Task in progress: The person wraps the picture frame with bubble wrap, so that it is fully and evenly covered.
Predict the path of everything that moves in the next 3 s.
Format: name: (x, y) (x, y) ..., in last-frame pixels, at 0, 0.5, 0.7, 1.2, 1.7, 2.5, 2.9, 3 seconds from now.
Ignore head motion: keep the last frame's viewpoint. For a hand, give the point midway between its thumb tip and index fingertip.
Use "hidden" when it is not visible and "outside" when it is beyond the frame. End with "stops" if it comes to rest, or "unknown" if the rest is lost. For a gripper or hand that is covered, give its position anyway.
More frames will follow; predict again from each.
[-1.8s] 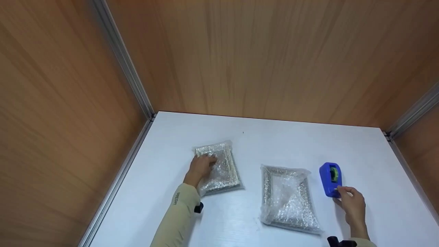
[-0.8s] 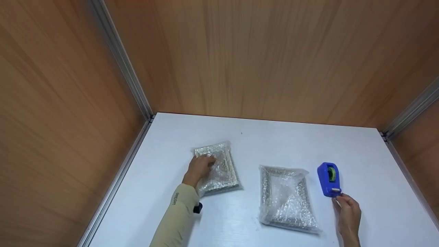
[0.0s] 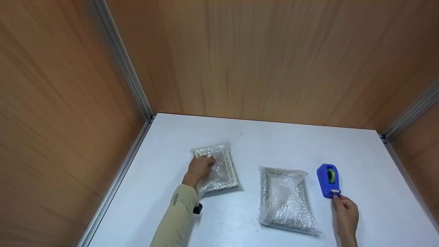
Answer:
right hand: (331, 199) (331, 200) (331, 200) (331, 199) (331, 199) (331, 200) (326, 196) (323, 192)

